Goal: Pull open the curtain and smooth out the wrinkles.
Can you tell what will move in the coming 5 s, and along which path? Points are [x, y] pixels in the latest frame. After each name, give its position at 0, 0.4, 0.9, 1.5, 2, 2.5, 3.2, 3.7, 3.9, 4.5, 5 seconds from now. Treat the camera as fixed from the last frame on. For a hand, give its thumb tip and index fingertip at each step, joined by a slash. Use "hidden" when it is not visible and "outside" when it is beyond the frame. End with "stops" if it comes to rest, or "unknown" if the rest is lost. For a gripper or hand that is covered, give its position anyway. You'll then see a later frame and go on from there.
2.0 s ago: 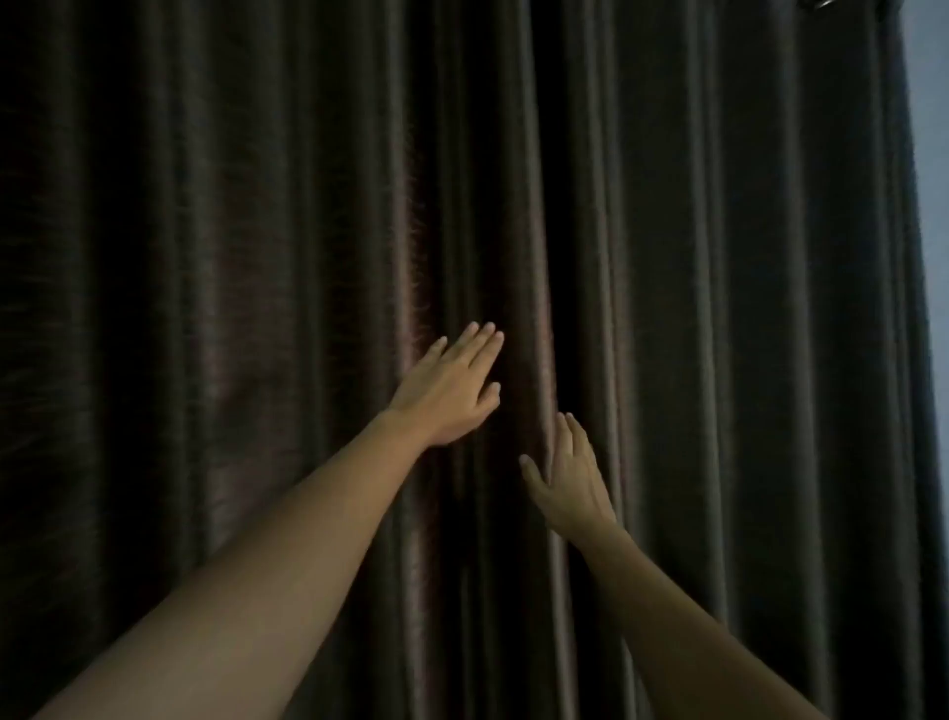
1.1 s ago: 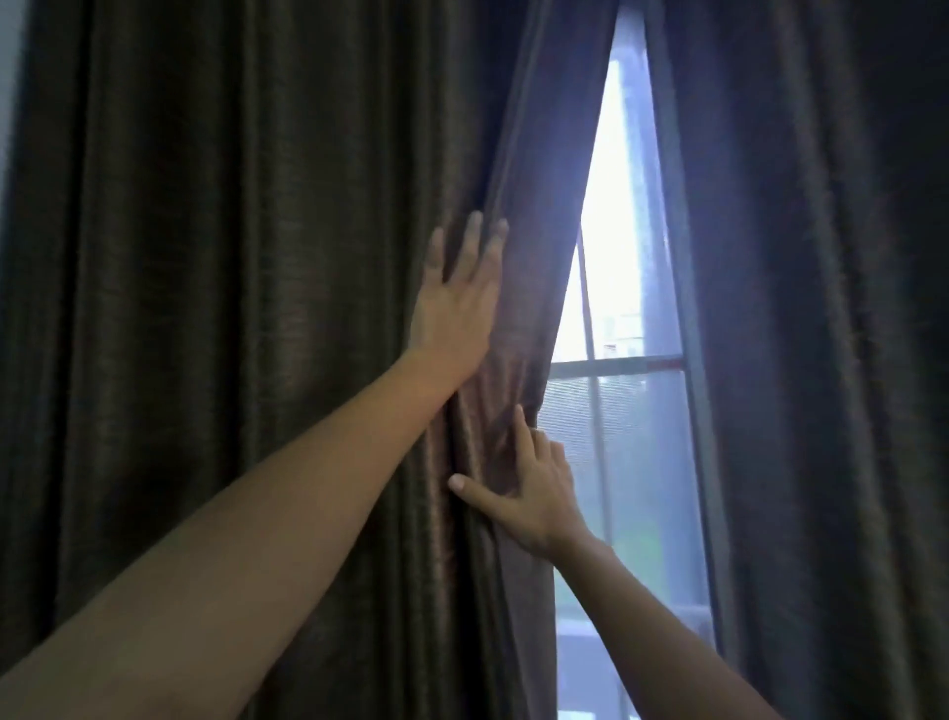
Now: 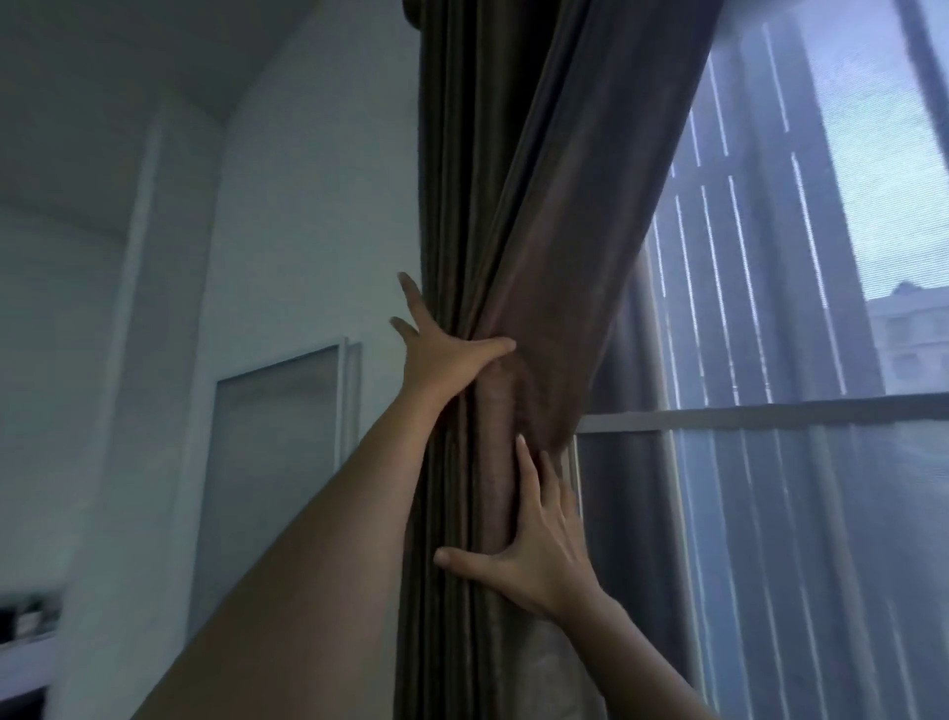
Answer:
brown curtain panel: [512, 341] [469, 348] [491, 401] [648, 450] hidden hidden hidden hidden hidden hidden hidden
left hand: [518, 339]/[403, 278] [456, 354]/[436, 333] [470, 385]/[421, 353] outside/[910, 217] unknown
right hand: [438, 554]/[527, 425] [357, 519]/[445, 419] [412, 586]/[482, 459] outside unknown

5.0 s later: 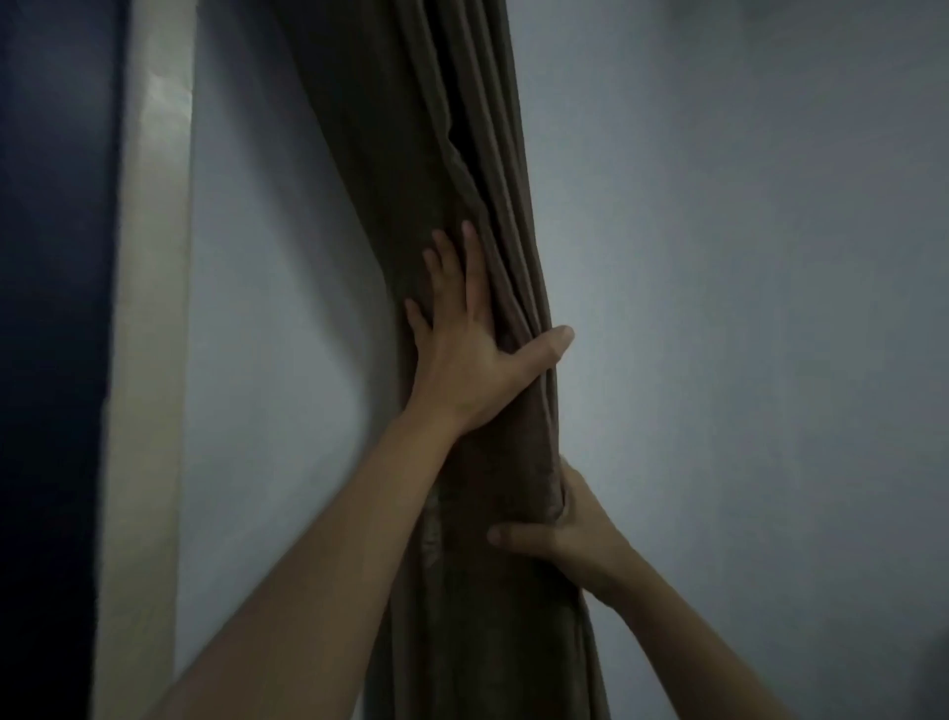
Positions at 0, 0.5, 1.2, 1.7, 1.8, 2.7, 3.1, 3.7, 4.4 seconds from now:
brown curtain panel: [482, 341] [438, 523] outside hidden outside outside outside outside outside
left hand: [570, 331]/[463, 223] [506, 563]/[406, 497] outside/[377, 653] outside unknown
right hand: [480, 538]/[493, 450] outside outside unknown

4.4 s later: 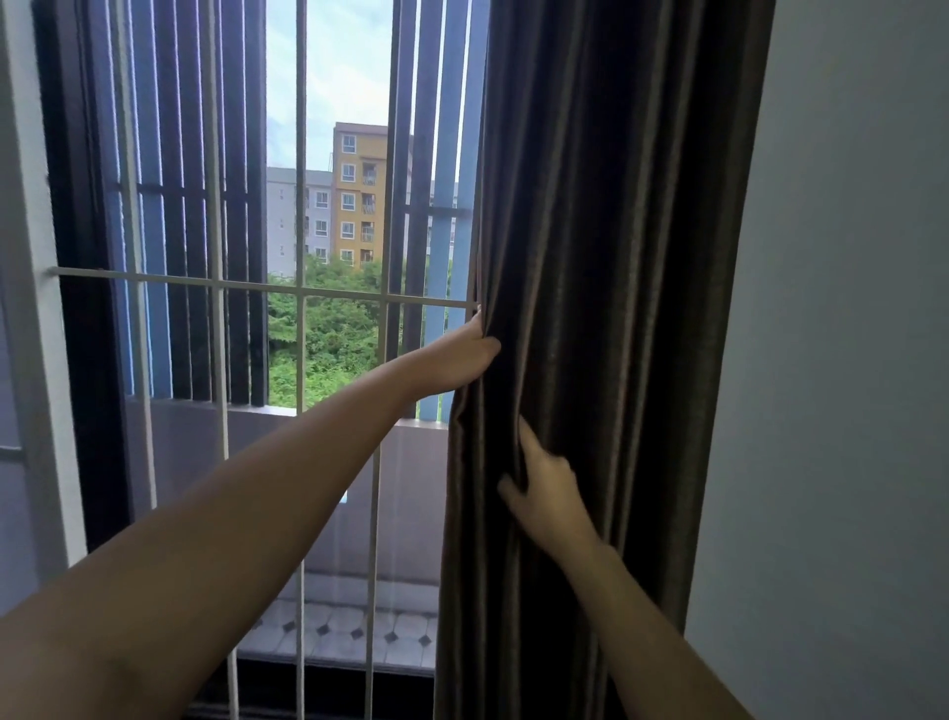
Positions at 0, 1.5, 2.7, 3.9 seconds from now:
brown curtain panel: [596, 356] [621, 360] [631, 364] [585, 348]
left hand: [490, 351]/[502, 338] [581, 368]/[561, 330] [606, 377]/[572, 325] [609, 389]/[587, 332]
right hand: [504, 477]/[511, 394] [522, 509]/[514, 451] [535, 523]/[526, 449] [531, 524]/[522, 462]

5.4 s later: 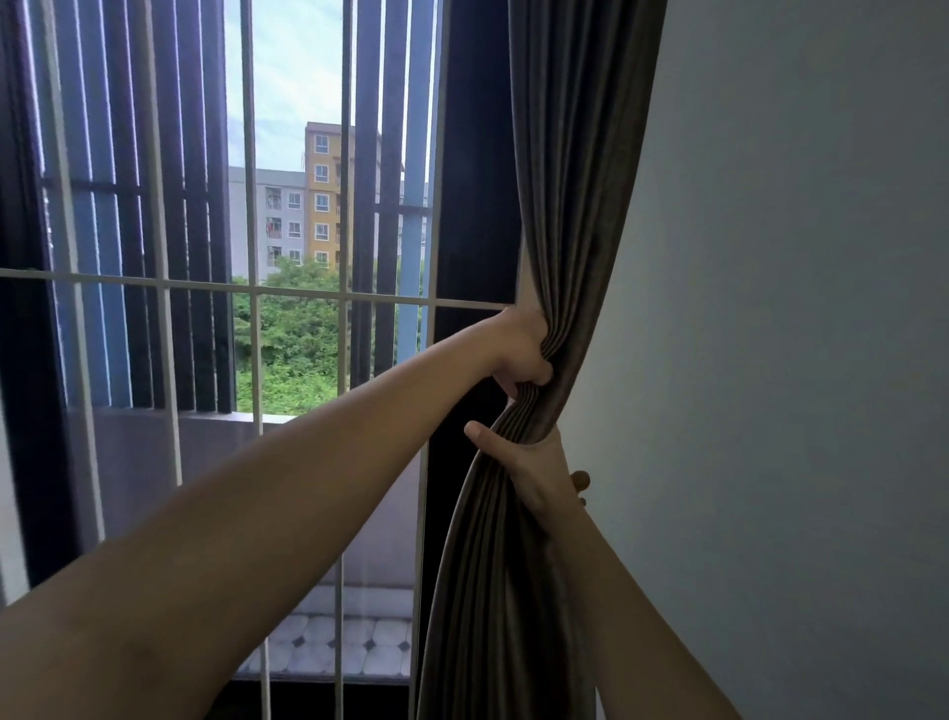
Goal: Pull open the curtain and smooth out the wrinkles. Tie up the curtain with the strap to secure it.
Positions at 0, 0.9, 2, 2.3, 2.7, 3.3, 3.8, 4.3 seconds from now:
brown curtain panel: [564, 341] [682, 404] [569, 406] [554, 427] [549, 424] [558, 405] [559, 403] [548, 398]
brown fabric tieback strap: [556, 623] [556, 623] [423, 512] [462, 587] [532, 656] [501, 648] [549, 638] [584, 520]
left hand: [545, 382]/[548, 357] [558, 504]/[545, 508] [506, 482]/[480, 491] [523, 497]/[525, 520] [564, 511]/[574, 518] [527, 553]/[520, 551] [589, 527]/[595, 568] [582, 531]/[582, 519]
right hand: [462, 431]/[492, 412] [653, 464]/[656, 451] [540, 457]/[544, 448] [521, 454]/[525, 436] [511, 442]/[528, 423] [531, 434]/[543, 417] [530, 429]/[543, 413] [510, 429]/[532, 417]

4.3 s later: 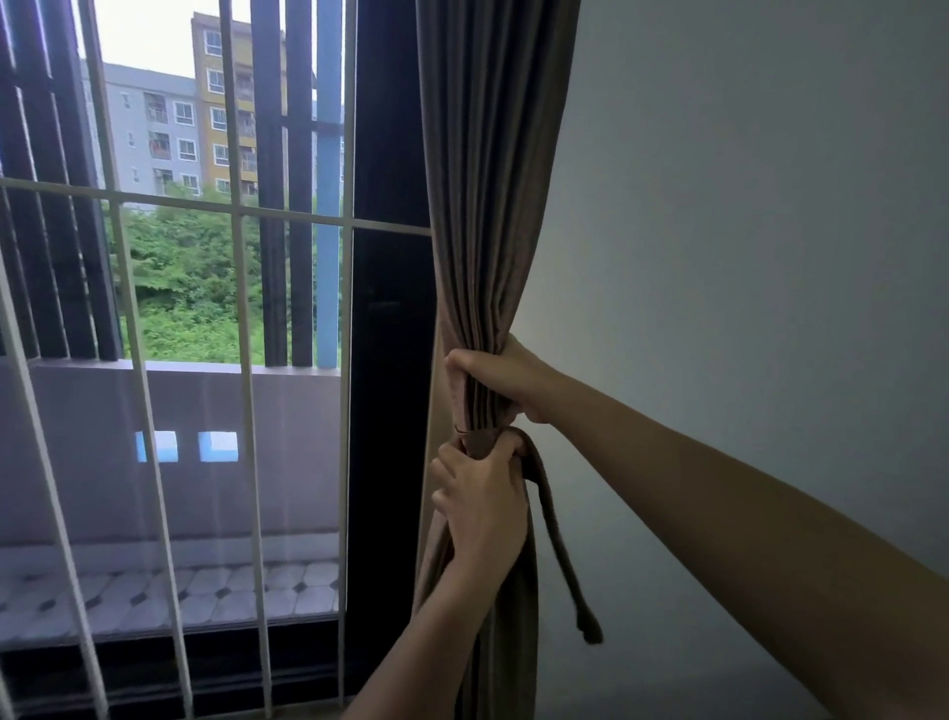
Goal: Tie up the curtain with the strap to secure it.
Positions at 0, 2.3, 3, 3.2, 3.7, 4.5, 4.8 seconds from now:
brown curtain panel: [477, 327] [505, 340] [490, 345] [496, 340] [493, 347] [503, 352] [497, 358]
brown fabric tieback strap: [512, 445] [501, 466] [478, 468] [448, 478] [458, 459] [516, 456] [527, 464]
left hand: [509, 457]/[509, 446] [495, 450]/[473, 412] [449, 429]/[452, 429] [443, 433]/[436, 449] [425, 397]/[421, 418] [506, 417]/[495, 431] [505, 426]/[494, 425]
right hand: [437, 357]/[461, 348] [537, 396]/[483, 409] [466, 438]/[478, 403] [462, 446]/[484, 397] [460, 445]/[476, 405] [542, 491]/[499, 438] [505, 480]/[497, 440]

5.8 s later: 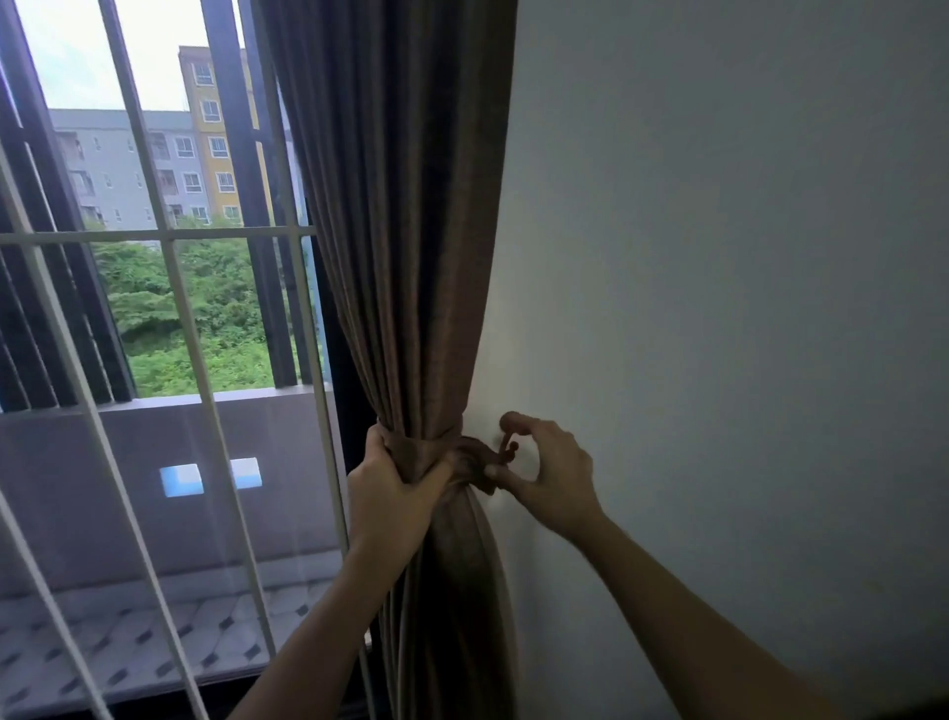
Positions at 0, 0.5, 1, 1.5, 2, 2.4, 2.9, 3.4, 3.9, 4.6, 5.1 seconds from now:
brown curtain panel: [415, 356] [399, 353] [403, 363] [413, 362] [431, 348] [440, 351] [493, 363] [481, 363] [469, 362] [476, 360] [493, 363]
brown fabric tieback strap: [442, 457] [435, 448] [438, 447] [438, 458] [446, 452] [449, 467] [496, 484] [488, 475] stops
left hand: [453, 451]/[414, 418] [435, 444]/[397, 411] [436, 445]/[402, 420] [453, 454]/[417, 427] [485, 465]/[400, 389] [436, 446]/[421, 430] [475, 446]/[477, 431] [415, 424]/[417, 408] [468, 544]/[458, 581] [492, 544]/[471, 519] [481, 545]/[479, 543]
right hand: [493, 461]/[518, 427] [517, 464]/[509, 457] [519, 445]/[516, 434] [506, 461]/[503, 448] [532, 454]/[524, 431] [488, 444]/[476, 435] [526, 455]/[530, 443] [541, 402]/[540, 404] [502, 531]/[515, 522] [523, 524]/[537, 542] [571, 551]/[575, 558]

